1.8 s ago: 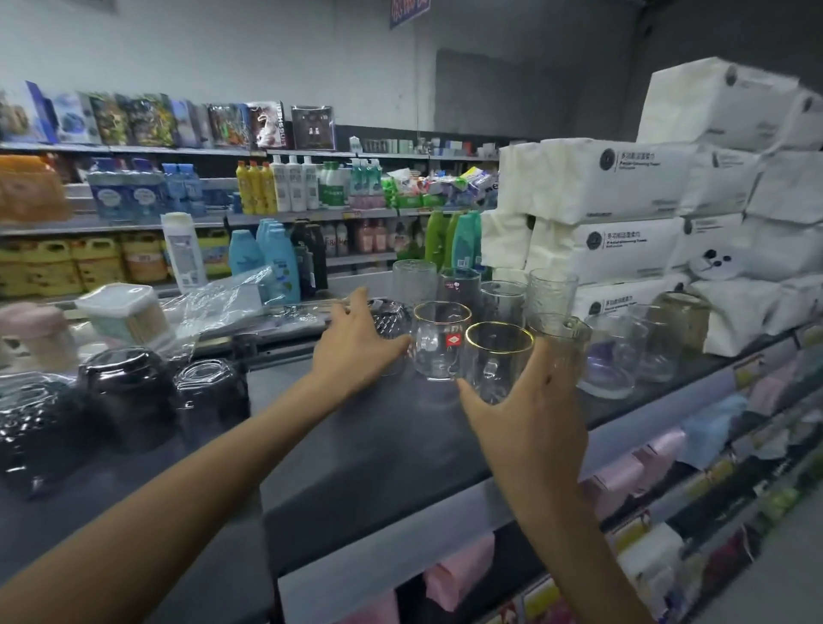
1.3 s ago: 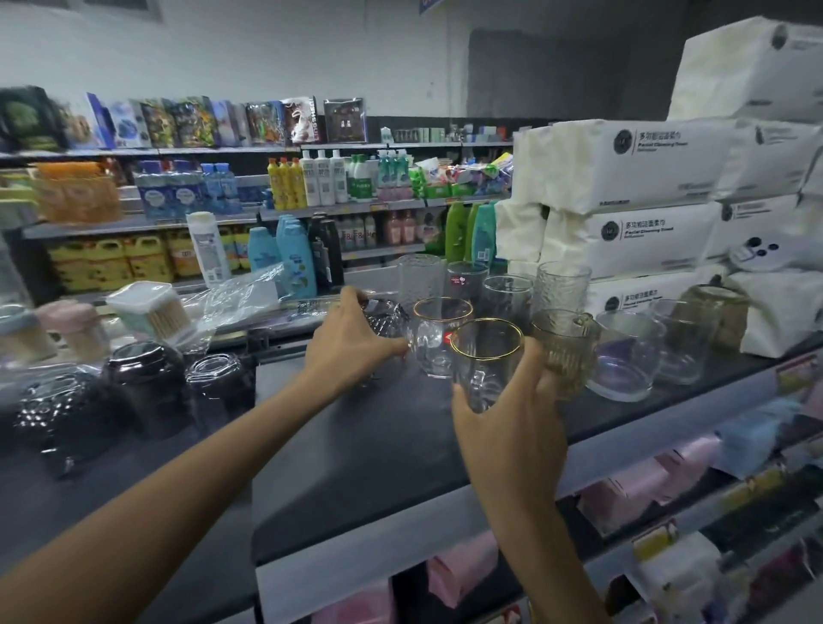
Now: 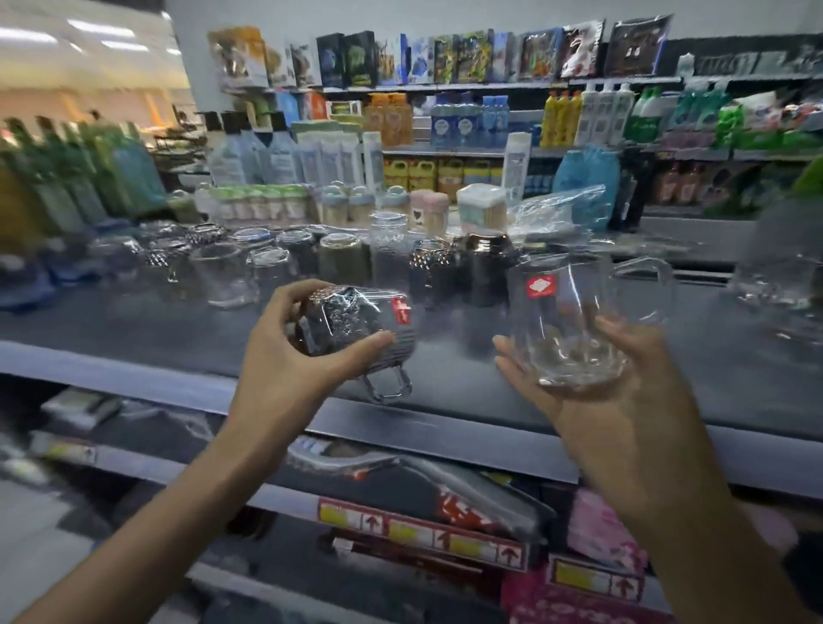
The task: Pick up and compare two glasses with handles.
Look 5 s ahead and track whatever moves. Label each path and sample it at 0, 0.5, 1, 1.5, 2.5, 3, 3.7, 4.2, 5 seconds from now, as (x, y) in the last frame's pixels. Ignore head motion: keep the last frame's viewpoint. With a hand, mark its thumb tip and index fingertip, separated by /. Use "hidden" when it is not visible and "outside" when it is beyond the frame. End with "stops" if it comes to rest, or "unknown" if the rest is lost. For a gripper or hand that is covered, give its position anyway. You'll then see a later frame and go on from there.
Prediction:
dark textured glass mug: (358, 328) (86, 350) outside outside outside outside (177, 323) (180, 310) (310, 323)
clear glass mug with handle: (566, 322) (232, 328) (73, 296) (64, 274) (59, 283) stops
left hand: (385, 346)/(342, 294) (68, 366)/(53, 310) outside outside outside outside (59, 341)/(82, 263) (78, 324)/(79, 283) (206, 337)/(205, 286)
right hand: (592, 330)/(569, 316) (219, 332)/(267, 319) (57, 302)/(111, 266) (39, 295)/(74, 243) (31, 297)/(81, 253) outside (73, 349)/(99, 284) (78, 329)/(129, 279) (197, 339)/(247, 284)

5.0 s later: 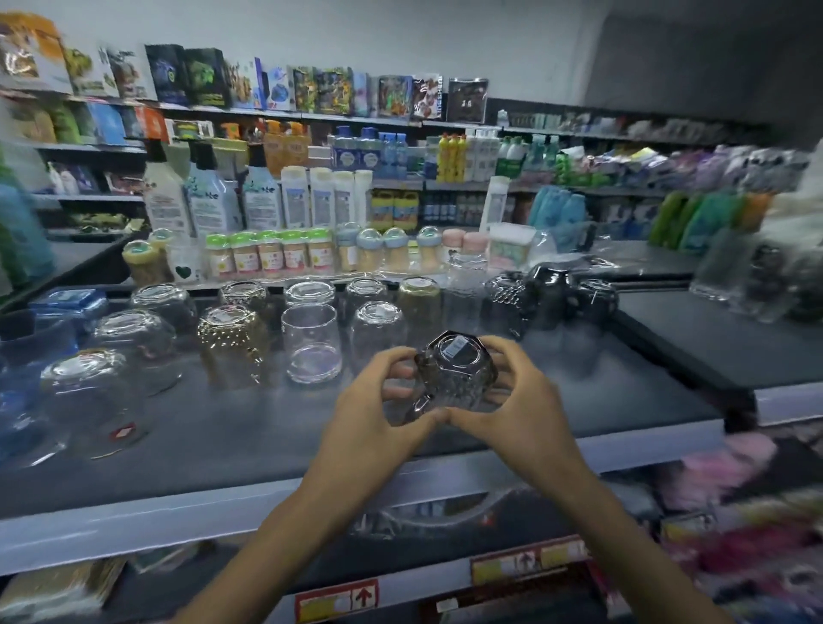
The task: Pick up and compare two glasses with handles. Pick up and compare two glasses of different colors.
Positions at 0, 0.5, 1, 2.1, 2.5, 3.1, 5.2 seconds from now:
dark textured glass mug: (454, 373) (459, 369) (540, 333) stops
clear gold-rimmed glass: hidden hidden hidden (747, 291) (747, 291) (746, 292) (339, 457)
amber glass: hidden hidden hidden outside outside outside (519, 417)
left hand: (450, 412)/(425, 355) (447, 404)/(431, 360) (542, 357)/(522, 327) (807, 340)/(792, 304) (822, 309)/(797, 257) (810, 310)/(755, 280) (401, 503)/(331, 417)
right hand: (429, 417)/(468, 344) (447, 409)/(480, 341) (535, 360)/(557, 315) (818, 350)/outside outside outside (551, 464)/(497, 388)

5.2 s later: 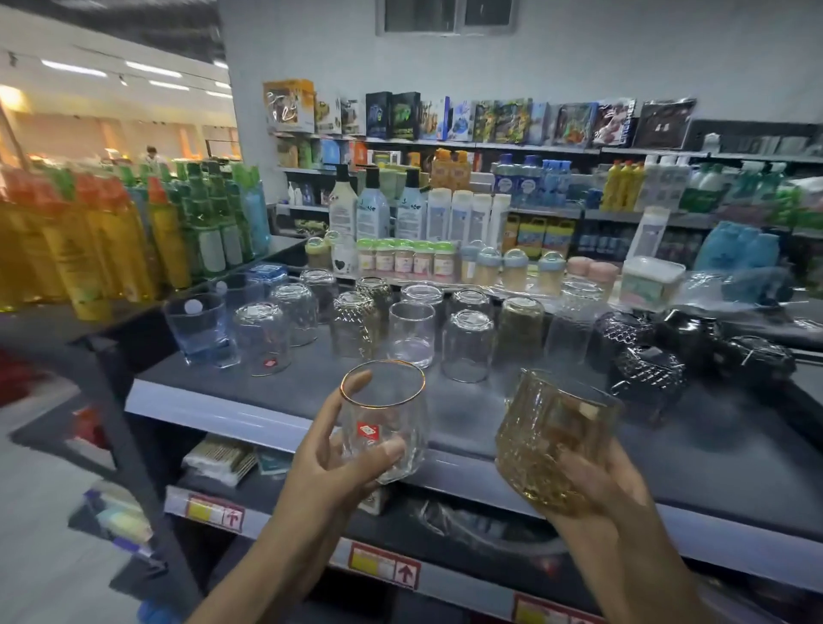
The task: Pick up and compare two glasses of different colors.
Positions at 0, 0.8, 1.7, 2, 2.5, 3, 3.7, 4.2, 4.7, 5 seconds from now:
clear gold-rimmed glass: (383, 419) (287, 367) (526, 387) (533, 374) (386, 371) (342, 371) (453, 370) (459, 371) stops
amber glass: (556, 440) (418, 376) (676, 470) (658, 428) (500, 387) (454, 382) (550, 405) (552, 406) (600, 425) (581, 368)
left hand: (406, 460)/(379, 380) (304, 390)/(280, 343) (546, 429)/(515, 366) (567, 404)/(531, 352) (414, 403)/(376, 349) (359, 401)/(329, 347) (475, 394)/(439, 350) (473, 390)/(436, 333) (621, 436)/(588, 367) (630, 389)/(579, 321)
right hand: (546, 475)/(540, 406) (376, 409)/(423, 347) (597, 489)/(679, 436) (613, 459)/(670, 403) (475, 422)/(509, 367) (408, 399)/(464, 360) (512, 420)/(566, 385) (517, 429)/(571, 380) (568, 462)/(621, 394) (564, 400)/(601, 348)

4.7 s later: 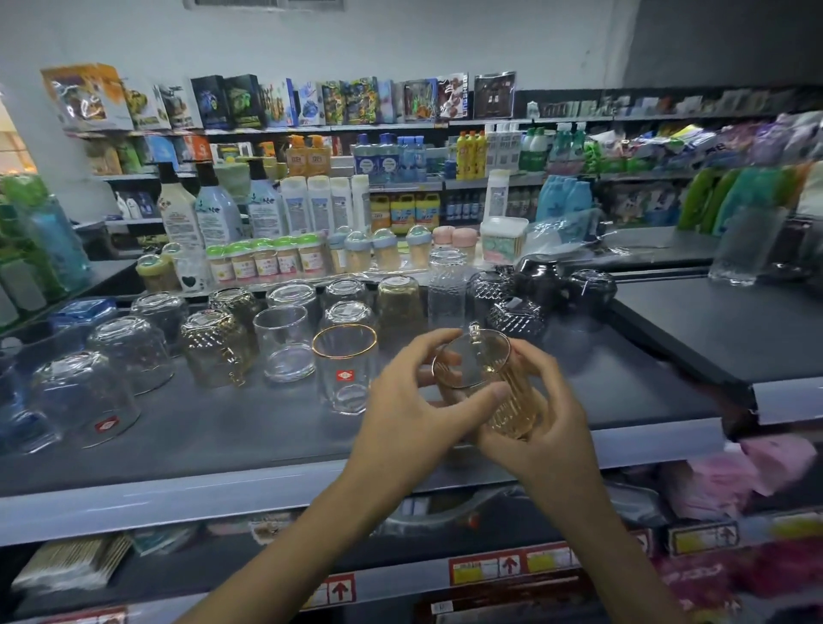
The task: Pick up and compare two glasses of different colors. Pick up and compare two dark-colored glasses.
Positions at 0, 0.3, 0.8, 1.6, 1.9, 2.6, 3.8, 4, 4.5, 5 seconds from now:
amber glass: (486, 383) (464, 333) (434, 349) (195, 385) (179, 389) hidden hidden hidden (233, 385) (233, 385)
tall clear textured glass: (745, 246) (745, 246) (745, 246) (745, 246) (745, 246) (745, 246) (759, 245) (750, 247) (686, 279) (461, 294)
smoky dark glass: outside outside outside outside outside outside outside outside outside (671, 295)
left hand: (503, 391)/(463, 332) (503, 344)/(449, 288) (465, 369)/(415, 311) (204, 389)/(158, 358) (189, 401)/(139, 366) outside (790, 256)/(732, 237) (783, 255)/(727, 239) (734, 293)/(676, 263) (501, 304)/(442, 282)
right hand: (465, 428)/(497, 350) (450, 370)/(474, 310) (432, 394)/(440, 324) (204, 424)/(228, 362) (193, 432)/(220, 366) outside outside outside outside (666, 307)/(696, 257)

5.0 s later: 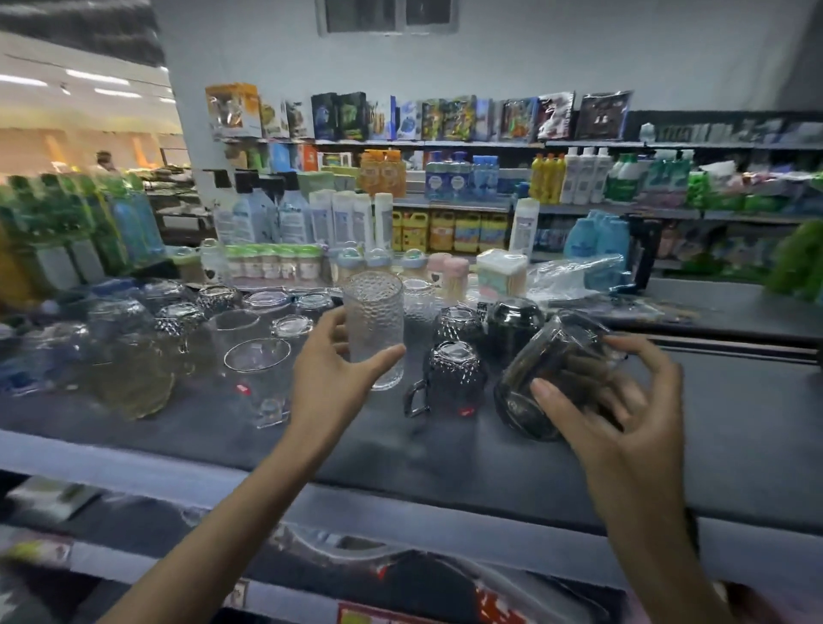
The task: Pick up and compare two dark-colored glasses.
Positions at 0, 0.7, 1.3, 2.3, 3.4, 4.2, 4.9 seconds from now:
tall clear textured glass: (374, 329) (390, 342) stops
smoky dark glass: (556, 377) (581, 413) (569, 401) (524, 369) (523, 352) stops
smoky dark glass: outside outside outside outside outside outside (666, 382)
left hand: (406, 348)/(362, 313) (413, 359)/(385, 334) (524, 435)/(513, 372) (549, 429)/(513, 377) outside outside (722, 445)/(659, 363)
right hand: (544, 391)/(610, 336) (555, 427)/(621, 365) (551, 425)/(593, 355) (511, 384)/(534, 330) outside outside outside

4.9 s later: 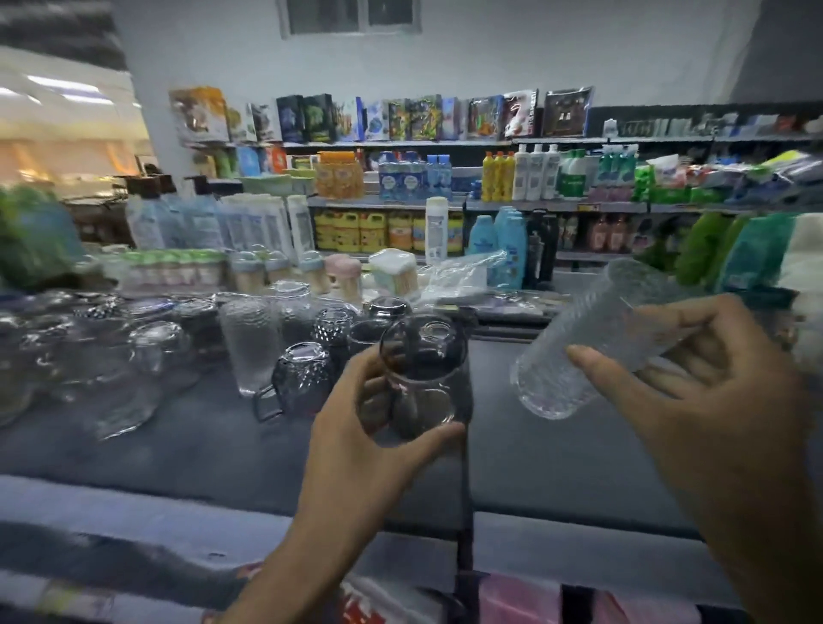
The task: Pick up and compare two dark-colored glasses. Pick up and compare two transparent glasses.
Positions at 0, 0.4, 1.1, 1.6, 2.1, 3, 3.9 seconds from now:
smoky dark glass: (426, 376) (112, 438) outside (9, 443) (283, 408) (300, 419) (300, 419)
tall clear textured glass: (594, 340) (217, 363) (189, 381) (197, 378) stops
gray tinted glass: (789, 348) (789, 348) (789, 348) (789, 348) (789, 348) (789, 348) (804, 355)
left hand: (466, 436)/(419, 357) (159, 492)/(112, 415) (41, 498)/(12, 422) (55, 511)/(37, 417) (322, 468)/(297, 391) (336, 484)/(309, 413) outside/(768, 340)
right hand: (577, 357)/(641, 332) (204, 377)/(256, 306) (155, 387)/(191, 317) (140, 393)/(171, 340) (293, 423)/(306, 396) (356, 458)/(389, 409) outside

